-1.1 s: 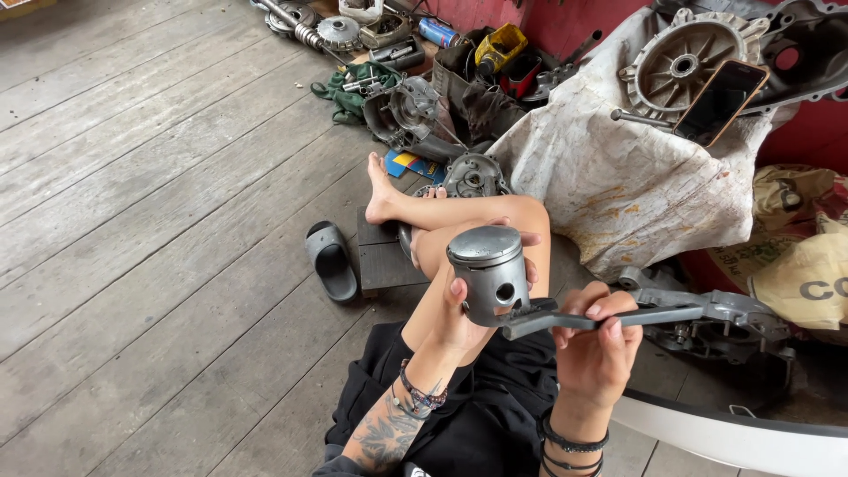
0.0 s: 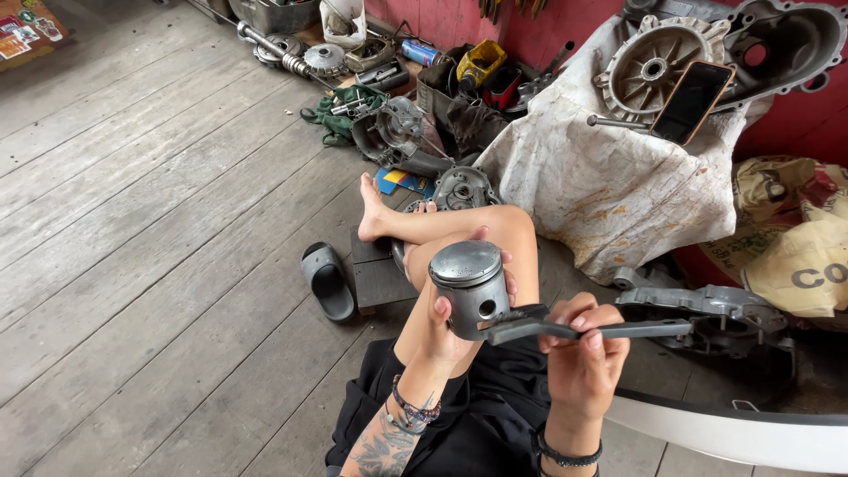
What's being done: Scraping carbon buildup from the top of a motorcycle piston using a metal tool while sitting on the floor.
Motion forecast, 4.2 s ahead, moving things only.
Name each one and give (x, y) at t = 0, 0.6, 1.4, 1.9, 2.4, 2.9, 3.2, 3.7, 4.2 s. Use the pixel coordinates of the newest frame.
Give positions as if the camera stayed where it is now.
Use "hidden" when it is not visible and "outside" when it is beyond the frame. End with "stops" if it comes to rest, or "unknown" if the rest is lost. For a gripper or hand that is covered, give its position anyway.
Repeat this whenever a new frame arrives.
gray long-handled wire brush: (590, 331) (587, 335) (585, 335) (582, 335) (581, 337) (589, 334) (578, 338) (574, 340) (581, 336)

